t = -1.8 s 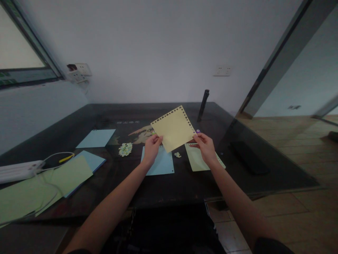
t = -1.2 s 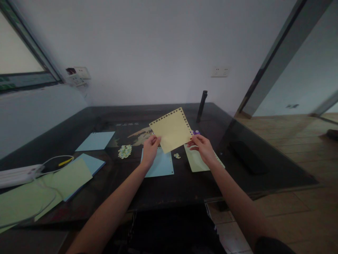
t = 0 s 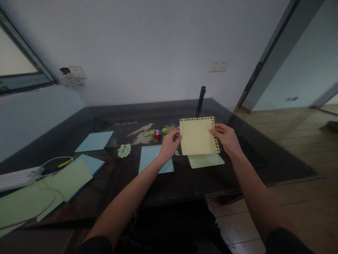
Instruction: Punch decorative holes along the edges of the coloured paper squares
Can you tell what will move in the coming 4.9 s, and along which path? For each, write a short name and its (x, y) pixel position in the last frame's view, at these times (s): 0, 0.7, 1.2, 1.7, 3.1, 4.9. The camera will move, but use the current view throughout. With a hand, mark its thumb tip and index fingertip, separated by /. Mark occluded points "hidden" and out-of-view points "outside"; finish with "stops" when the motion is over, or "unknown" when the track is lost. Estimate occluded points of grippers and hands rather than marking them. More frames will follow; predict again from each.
yellow punched paper square: (199, 135) (204, 152) (203, 153) stops
blue punched paper square: (156, 159) (156, 159) (156, 159) (156, 159) (155, 159) (162, 141)
left hand: (180, 137)/(182, 135) (188, 152)/(189, 147) (190, 154)/(191, 153) (201, 166)/(200, 157) (158, 153)/(158, 144) (153, 143)/(153, 145)
right hand: (209, 131)/(209, 128) (210, 147)/(209, 141) (210, 146)/(209, 141) (210, 146)/(209, 141) (166, 150)/(165, 145) (173, 141)/(174, 143)

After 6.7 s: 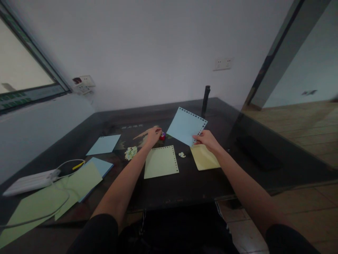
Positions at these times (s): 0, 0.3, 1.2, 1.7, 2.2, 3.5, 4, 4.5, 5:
small green craft punch: hidden hidden (155, 139) (152, 134) (179, 148) stops
left hand: (161, 132)/(162, 131) (164, 135)/(164, 134) (155, 142)/(159, 136) (158, 136)/(155, 134) (179, 147)/(181, 144) (183, 150)/(182, 149) stops
right hand: (192, 137)/(192, 135) (192, 137)/(192, 135) (192, 137)/(192, 136) (192, 136)/(191, 134) (188, 139)/(190, 136) (185, 142)/(185, 143) (184, 144)/(185, 145) stops

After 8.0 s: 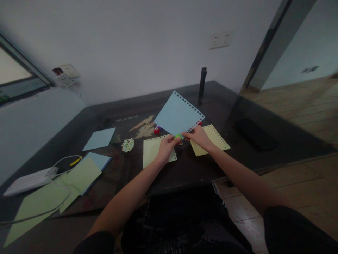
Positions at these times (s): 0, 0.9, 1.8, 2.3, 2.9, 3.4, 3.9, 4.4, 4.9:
blue punched paper square: (178, 115) (181, 112) (199, 100) (198, 100) (193, 103) (180, 117) (180, 116) (189, 114) (205, 132)
small green craft punch: (178, 137) (179, 139) (181, 129) (183, 127) stops
left hand: (182, 138)/(182, 137) (178, 135)/(180, 138) (183, 129)/(182, 127) (186, 126)/(184, 127) (176, 120)/(176, 120) (166, 122)/(165, 123) (167, 123)/(167, 125) (175, 123)/(171, 118) (191, 136)/(192, 136)
right hand: (182, 134)/(184, 135) (183, 130)/(185, 133) (197, 115)/(199, 121) (200, 113)/(200, 121) (199, 114)/(198, 121) (189, 125)/(192, 129) (195, 118)/(195, 122) (207, 115)/(206, 118) (219, 128)/(219, 124)

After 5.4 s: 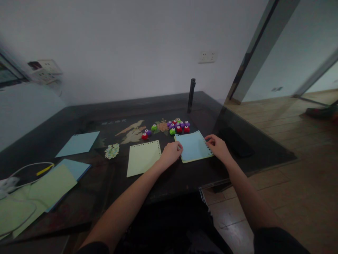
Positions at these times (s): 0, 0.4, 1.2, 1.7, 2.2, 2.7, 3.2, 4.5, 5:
light green punched paper square: (145, 157) (145, 157) (145, 157) (145, 157) (146, 156) (145, 156) (140, 152) (139, 136) (122, 127)
left hand: (181, 150)/(183, 150) (181, 152)/(183, 151) (182, 149)/(184, 147) (137, 145)/(139, 143) (140, 151)/(139, 143) (140, 151)/(138, 143) (133, 142)/(130, 139) (135, 145)/(135, 145) (124, 136)/(125, 137)
right hand: (206, 143)/(205, 140) (207, 145)/(205, 143) (208, 144)/(204, 143) (164, 136)/(160, 137) (154, 148)/(154, 140) (154, 147)/(154, 141) (153, 141)/(156, 141) (153, 136)/(158, 140) (161, 127)/(163, 133)

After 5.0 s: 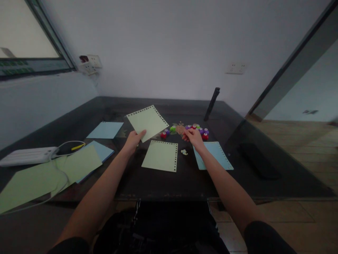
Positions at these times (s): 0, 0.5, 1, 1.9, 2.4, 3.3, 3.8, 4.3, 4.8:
light green punched paper square: (147, 122) (147, 123) (148, 123) (150, 124) (151, 124) (167, 125) (169, 126) (171, 126) (173, 127)
small red craft punch: (164, 135) (164, 135) (164, 135) (165, 136) (167, 135) (184, 144) (185, 144) (188, 143) (189, 143)
left hand: (147, 131)/(147, 132) (147, 131)/(147, 132) (147, 131)/(147, 132) (148, 132)/(148, 133) (148, 132)/(148, 133) (165, 135)/(165, 134) (166, 135)/(166, 134) stops
right hand: (182, 129)/(183, 135) (171, 136)/(171, 137) (167, 134)/(168, 132) (163, 138)/(165, 134) (164, 137)/(166, 135) (186, 143)/(184, 139) (186, 143)/(185, 139) (187, 144)/(188, 141) (187, 143)/(189, 141)

